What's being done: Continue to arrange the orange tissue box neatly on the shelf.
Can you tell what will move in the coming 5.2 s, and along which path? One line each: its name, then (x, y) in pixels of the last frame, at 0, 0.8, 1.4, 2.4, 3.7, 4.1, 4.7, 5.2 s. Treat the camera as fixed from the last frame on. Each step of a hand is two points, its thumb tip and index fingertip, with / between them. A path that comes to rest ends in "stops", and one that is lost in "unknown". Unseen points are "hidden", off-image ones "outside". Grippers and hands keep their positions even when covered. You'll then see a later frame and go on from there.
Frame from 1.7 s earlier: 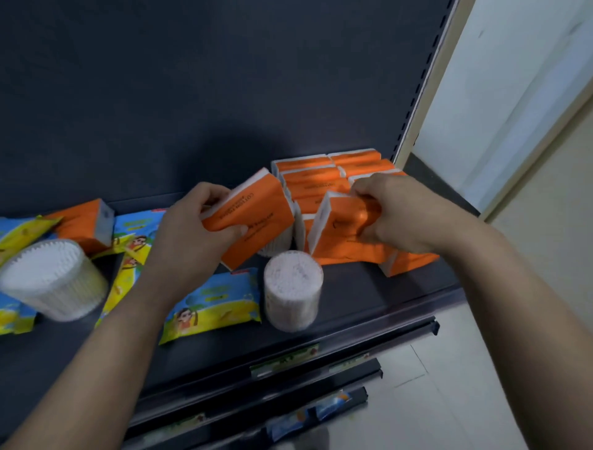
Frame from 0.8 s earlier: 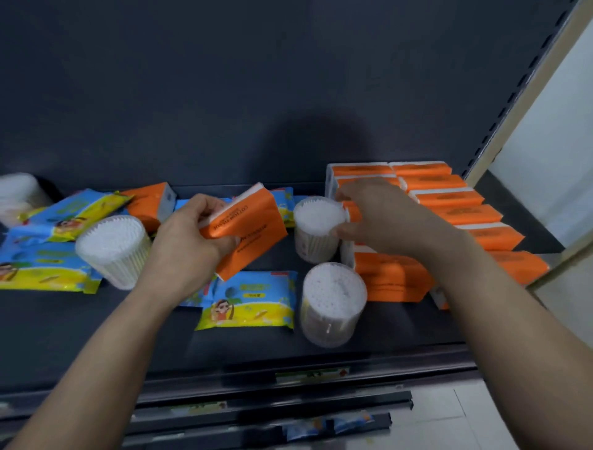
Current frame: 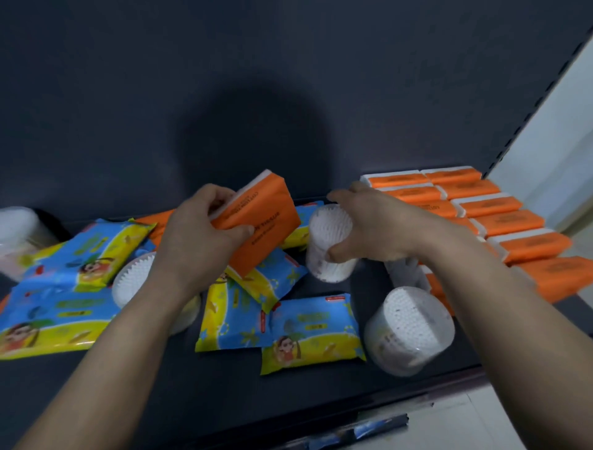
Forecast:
orange tissue pack: (258, 221) (80, 321) outside (249, 234) (245, 201) (313, 211) (338, 205) (332, 211)
white cotton swab jar: (331, 243) (197, 374) (83, 404) (101, 375) stops
blue wet wipe pack: (302, 225) (302, 225) (302, 225) (302, 225) (296, 185) (338, 131) (347, 125) (297, 120)
blue wet wipe pack: hidden (342, 230) (342, 230) (342, 230) (348, 208) (389, 170) (401, 163) (357, 175)
left hand: (252, 224)/(243, 197) (77, 336)/(38, 312) outside (242, 237)/(237, 209) (235, 206)/(225, 183) (308, 212)/(310, 187) (323, 204)/(313, 179) (302, 180)/(275, 139)
right hand: (320, 256)/(323, 192) (190, 409)/(173, 323) (48, 448)/(72, 329) (314, 227)/(305, 201) (312, 196)/(320, 170) (363, 140)/(372, 117) (377, 134)/(383, 110) (332, 138)/(337, 106)

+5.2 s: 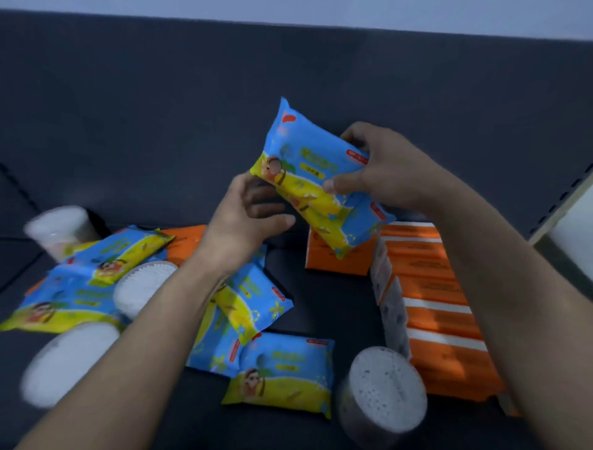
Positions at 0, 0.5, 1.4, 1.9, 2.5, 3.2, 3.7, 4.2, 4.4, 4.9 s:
blue wet wipe pack: (308, 162) (121, 168) outside outside outside outside outside outside outside outside
blue wet wipe pack: (345, 223) (199, 247) outside outside outside outside outside outside outside outside
left hand: (293, 219)/(275, 179) (168, 241)/(167, 212) outside outside outside outside outside outside outside outside
right hand: (322, 184)/(334, 155) (154, 192)/(185, 172) outside outside outside outside outside outside outside outside

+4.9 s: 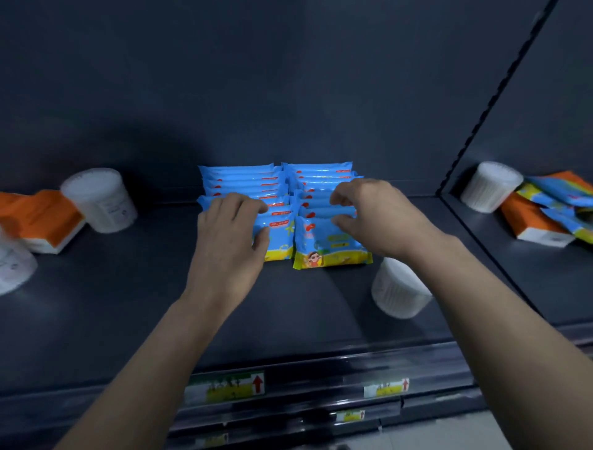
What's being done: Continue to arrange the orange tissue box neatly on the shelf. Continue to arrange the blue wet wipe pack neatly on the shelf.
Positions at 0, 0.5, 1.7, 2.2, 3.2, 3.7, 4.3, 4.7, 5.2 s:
orange tissue pack: outside outside outside outside outside (171, 181) (570, 249) outside outside
orange tissue pack: (48, 221) (48, 221) (51, 222) (54, 221) (31, 118) (297, 130) outside outside outside
left hand: (260, 230)/(260, 212) (89, 244)/(84, 225) outside outside outside (171, 193)/(154, 149) (573, 264)/(592, 212) outside outside
right hand: (334, 214)/(330, 198) (172, 187)/(163, 165) (53, 234)/(3, 201) (50, 239)/(20, 205) (10, 123)/(46, 91) (288, 137)/(311, 107) outside outside outside

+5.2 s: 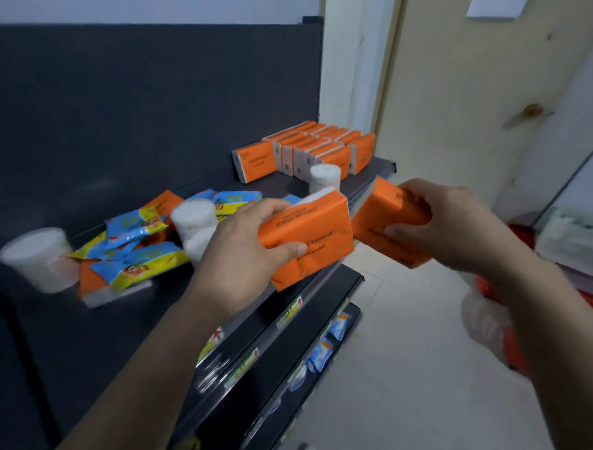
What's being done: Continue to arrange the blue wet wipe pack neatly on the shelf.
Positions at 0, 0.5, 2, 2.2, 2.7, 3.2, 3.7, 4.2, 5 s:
orange tissue pack: (308, 238) (286, 157) (268, 135) (268, 135) (268, 135) (268, 135) (268, 135) (268, 135) hidden
orange tissue pack: (393, 223) (338, 133) (277, 143) (274, 156) (280, 153) (278, 152) (278, 152) (278, 152) hidden
blue wet wipe pack: hidden hidden (251, 195) (251, 195) (251, 195) (251, 195) (240, 202) (245, 159) (132, 286)
blue wet wipe pack: (287, 213) (287, 213) (287, 213) (287, 213) (287, 213) (287, 213) (289, 214) (280, 185) (145, 196)
left hand: (309, 242)/(300, 203) (287, 159)/(279, 135) (243, 168)/(239, 151) (231, 164)/(234, 153) (238, 172)/(240, 169) (233, 199)/(225, 186) (233, 206)/(228, 188) (241, 168)/(231, 159) (129, 299)/(83, 320)
right hand: (384, 224)/(389, 195) (335, 133)/(338, 114) (274, 149)/(261, 137) (271, 164)/(255, 150) (264, 159)/(250, 145) (279, 190)/(263, 186) (289, 211)/(270, 202) (275, 182)/(269, 176) (139, 195)/(126, 188)

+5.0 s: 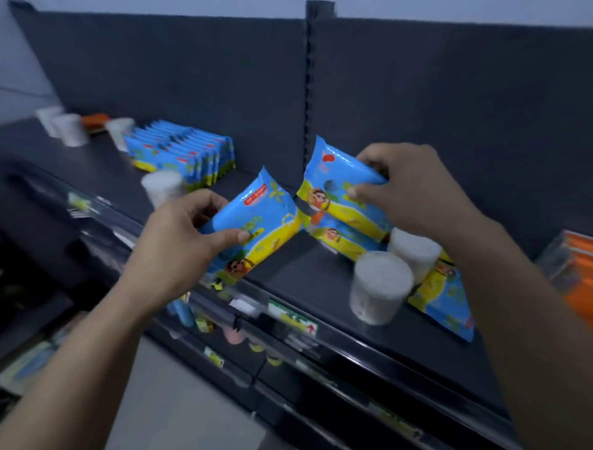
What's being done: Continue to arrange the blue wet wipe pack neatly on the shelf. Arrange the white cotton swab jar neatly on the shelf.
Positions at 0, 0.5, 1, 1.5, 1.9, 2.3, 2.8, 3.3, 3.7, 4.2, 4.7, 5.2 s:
blue wet wipe pack: (252, 229) (80, 190) (84, 160) (86, 149) (126, 156) (147, 164) (154, 166) (154, 166) (149, 165) stops
blue wet wipe pack: (345, 190) (160, 170) (145, 128) (126, 127) (153, 158) (159, 168) (161, 168) (158, 166) (155, 171) stops
left hand: (258, 236)/(236, 222) (78, 194)/(64, 186) (77, 166)/(69, 156) (80, 150)/(73, 142) (111, 153)/(112, 145) (131, 158)/(136, 150) (137, 164)/(141, 143) (131, 160)/(134, 140) (113, 136)/(118, 127) (46, 105)/(52, 101) (24, 111)/(25, 105) (57, 114)/(45, 104)
right hand: (349, 187)/(350, 176) (168, 167)/(173, 160) (156, 127)/(158, 120) (133, 127)/(137, 122) (159, 159)/(161, 153) (167, 161)/(169, 156) (167, 159)/(172, 151) (167, 149)/(170, 145) (139, 135)/(146, 133) (75, 106)/(83, 103) (42, 121)/(62, 108) (56, 114)/(76, 102)

